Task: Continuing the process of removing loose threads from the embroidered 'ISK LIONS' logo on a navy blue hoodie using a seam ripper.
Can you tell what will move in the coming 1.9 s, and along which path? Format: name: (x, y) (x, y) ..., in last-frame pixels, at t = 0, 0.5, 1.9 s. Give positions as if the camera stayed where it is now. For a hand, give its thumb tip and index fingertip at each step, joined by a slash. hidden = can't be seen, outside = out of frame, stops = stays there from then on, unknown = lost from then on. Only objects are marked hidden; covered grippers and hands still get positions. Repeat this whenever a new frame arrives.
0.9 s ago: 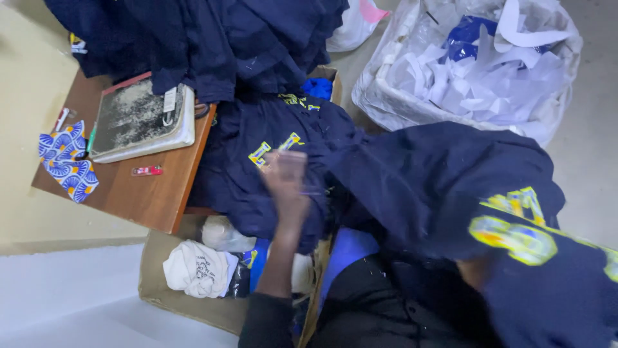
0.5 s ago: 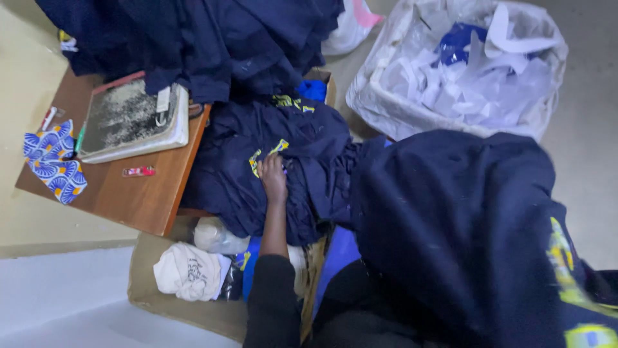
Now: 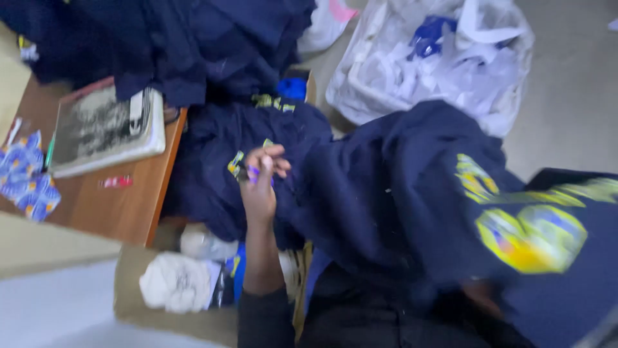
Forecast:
navy hoodie with ISK LIONS logo: (449, 208) (429, 225) (426, 241)
purple seam ripper: (254, 175) (383, 293) (357, 271)
left hand: (267, 161)/(278, 156) (400, 285)/(425, 288) (361, 265)/(369, 254)
right hand: (430, 228)/(415, 217) (470, 316)/(466, 306) (455, 279)/(440, 246)

